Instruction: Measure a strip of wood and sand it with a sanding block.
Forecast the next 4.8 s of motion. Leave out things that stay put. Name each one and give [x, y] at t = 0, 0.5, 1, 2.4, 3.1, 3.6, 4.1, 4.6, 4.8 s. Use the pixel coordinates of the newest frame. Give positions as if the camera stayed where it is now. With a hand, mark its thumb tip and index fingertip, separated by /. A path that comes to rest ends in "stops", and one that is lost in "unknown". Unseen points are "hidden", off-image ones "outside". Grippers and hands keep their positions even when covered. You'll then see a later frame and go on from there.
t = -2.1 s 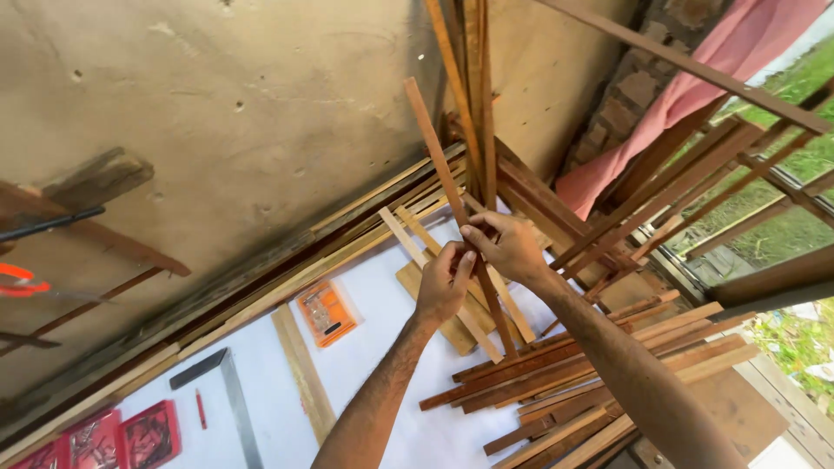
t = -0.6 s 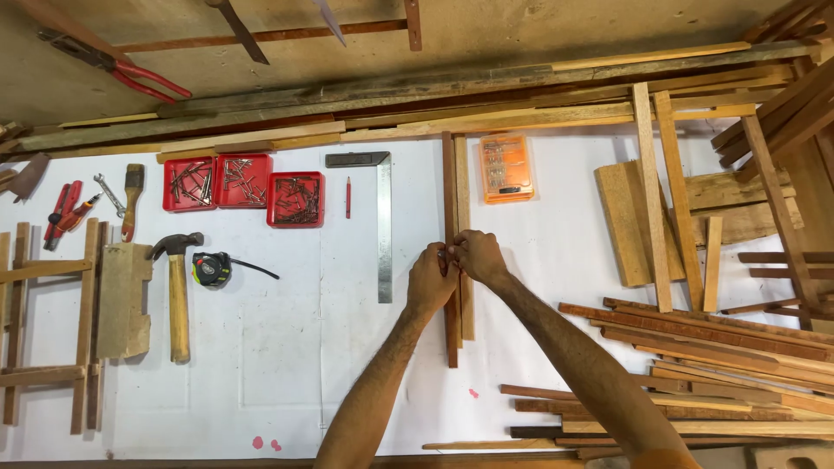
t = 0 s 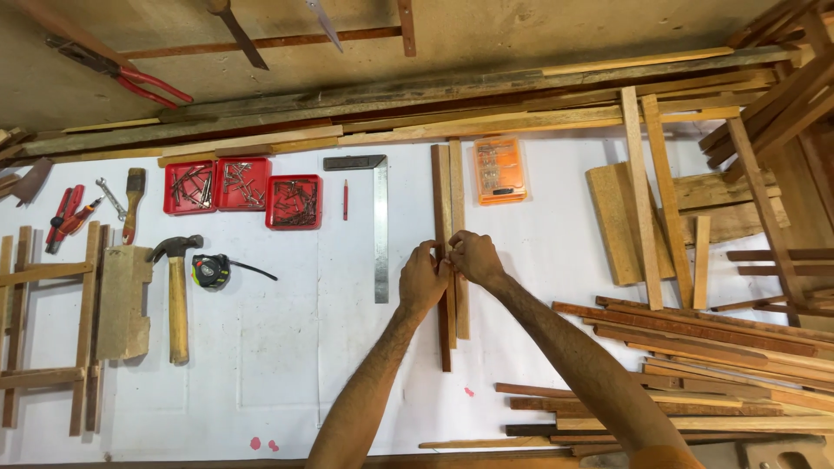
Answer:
left hand: [445, 262]/[435, 246] [568, 263]/[566, 243] [805, 272]/[811, 247] outside outside outside outside outside outside
right hand: [449, 253]/[453, 246] [577, 268]/[578, 249] [821, 274]/outside outside outside outside outside outside outside

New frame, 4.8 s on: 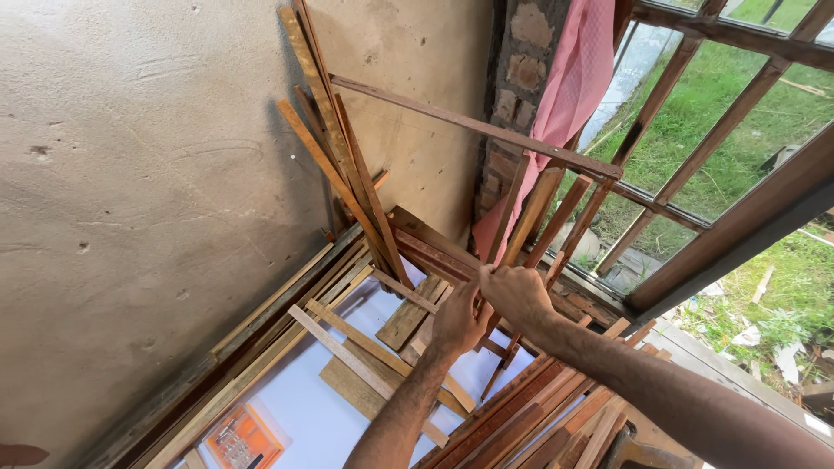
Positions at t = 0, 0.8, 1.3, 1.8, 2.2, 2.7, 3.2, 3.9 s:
brown wood strip: [509, 258] [381, 290] [262, 392] outside outside outside outside outside
left hand: [490, 303]/[483, 281] [412, 330]/[405, 313] [325, 427]/[322, 414] outside outside outside outside outside
right hand: [507, 288]/[499, 266] [390, 306]/[387, 286] [276, 389]/[270, 374] outside outside outside outside outside

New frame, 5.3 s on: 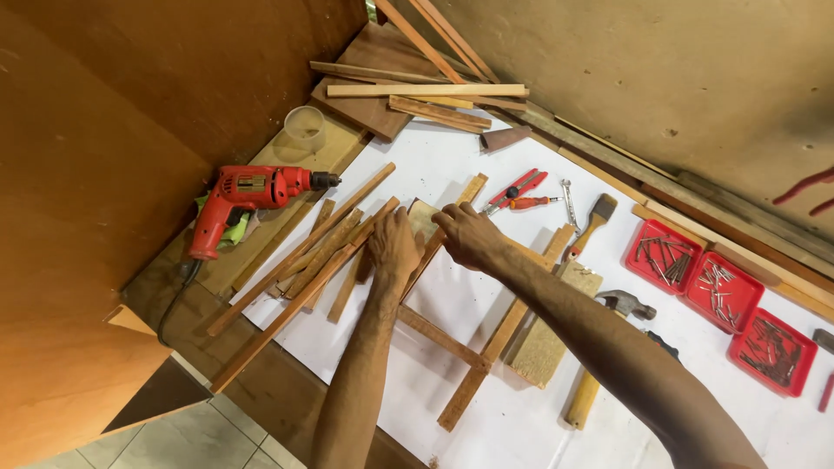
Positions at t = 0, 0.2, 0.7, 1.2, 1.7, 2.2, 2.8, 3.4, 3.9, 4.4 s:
folded sandpaper sanding block: [421, 221] [422, 217] [417, 206] [491, 221] [706, 341] outside outside outside outside outside
left hand: [422, 235]/[403, 210] [423, 231]/[404, 205] [418, 214]/[411, 197] [526, 239]/[511, 215] [760, 384]/[753, 345] outside outside outside outside outside
right hand: [443, 241]/[436, 216] [437, 230]/[428, 207] [431, 217]/[425, 178] [518, 229]/[514, 209] [797, 405]/[815, 379] outside outside outside outside outside

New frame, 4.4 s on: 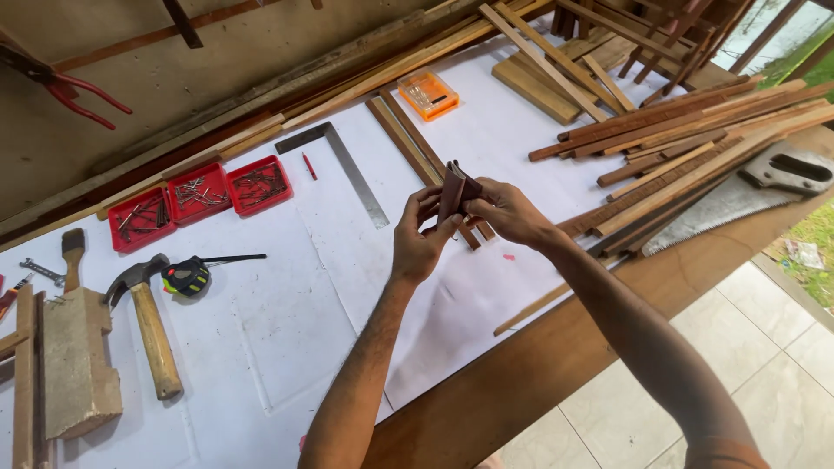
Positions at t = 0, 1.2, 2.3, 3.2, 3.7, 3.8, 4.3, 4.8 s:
reddish-brown wood strip: [420, 168] [426, 180] [446, 183] [399, 256] stops
folded sandpaper sanding block: [456, 193] [491, 172] [486, 178] [387, 266] [356, 283] [360, 279] [364, 271] [339, 284]
left hand: [459, 217]/[441, 190] [457, 202]/[429, 199] [447, 218]/[434, 205] [342, 303]/[339, 289] [333, 307]/[326, 286] [330, 307]/[325, 285] [323, 306]/[318, 279] [296, 295]/[298, 275]
right hand: [469, 203]/[457, 197] [487, 168]/[487, 165] [474, 186]/[484, 166] [389, 297]/[375, 278] [355, 313]/[343, 294] [360, 309]/[349, 294] [362, 299]/[350, 285] [342, 314]/[331, 298]

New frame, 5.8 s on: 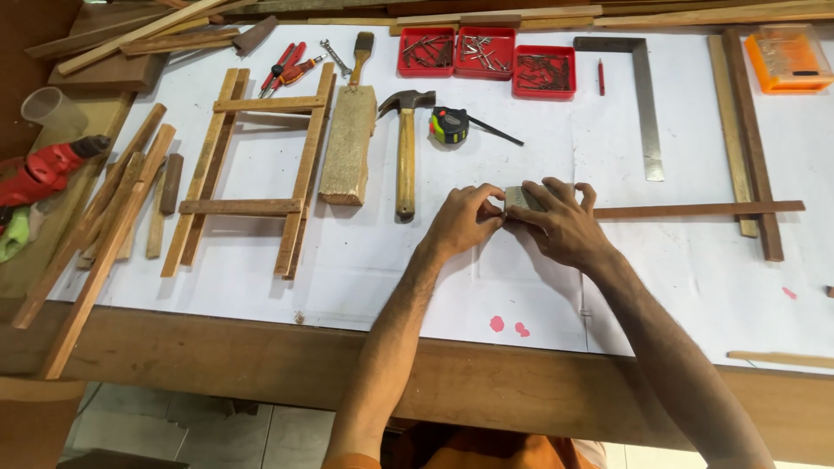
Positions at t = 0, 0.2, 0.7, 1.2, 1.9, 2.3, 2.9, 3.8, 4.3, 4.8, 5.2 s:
reddish-brown wood strip: [645, 211] [635, 211] [620, 217] [620, 218] [619, 213] [638, 217] [650, 220] [638, 210] [634, 216] [645, 214] [647, 216]
folded sandpaper sanding block: [528, 203] [521, 202] [567, 209] [520, 212] [531, 204] [585, 213] [614, 217] [546, 201] [559, 204] [538, 205] [603, 208]
left hand: [501, 221]/[502, 200] [490, 218]/[495, 204] [489, 221]/[492, 214] [490, 222]/[489, 212] [497, 223]/[497, 221] [506, 228]/[503, 229] [520, 235]/[509, 233] [499, 226]/[505, 211] [496, 225]/[504, 211] [502, 230]/[510, 211] [521, 239]/[526, 223]
right hand: [521, 231]/[510, 214] [516, 229]/[500, 214] [558, 235]/[547, 221] [503, 237]/[496, 225] [511, 227]/[498, 221] [565, 237]/[554, 225] [585, 240]/[578, 228] [530, 232]/[519, 222] [537, 235]/[532, 225] [516, 234]/[507, 219] [573, 234]/[570, 222]

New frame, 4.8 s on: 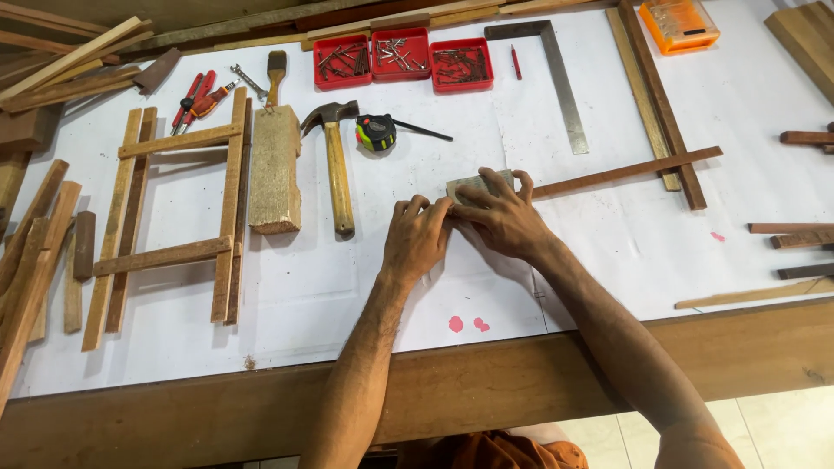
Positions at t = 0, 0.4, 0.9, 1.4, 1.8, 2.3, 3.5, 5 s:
reddish-brown wood strip: [575, 184] [577, 186] [606, 184] [602, 188] [602, 191] [597, 192] [596, 189] [783, 197]
folded sandpaper sanding block: [477, 193] [537, 185] [551, 190] [654, 178] [640, 185] [682, 173] [613, 175] [779, 202]
left hand: [447, 223]/[450, 203] [466, 229]/[468, 212] [500, 219]/[507, 206] [530, 220]/[535, 212] [551, 200]/[553, 204] [553, 200]/[552, 207] [558, 200]/[556, 197] [695, 231]/[694, 227]
right hand: [461, 225]/[451, 212] [515, 215]/[510, 205] [528, 219]/[523, 203] [619, 199]/[617, 185] [613, 206]/[610, 191] [651, 194]/[646, 182] [587, 207]/[581, 193] [736, 219]/[750, 199]

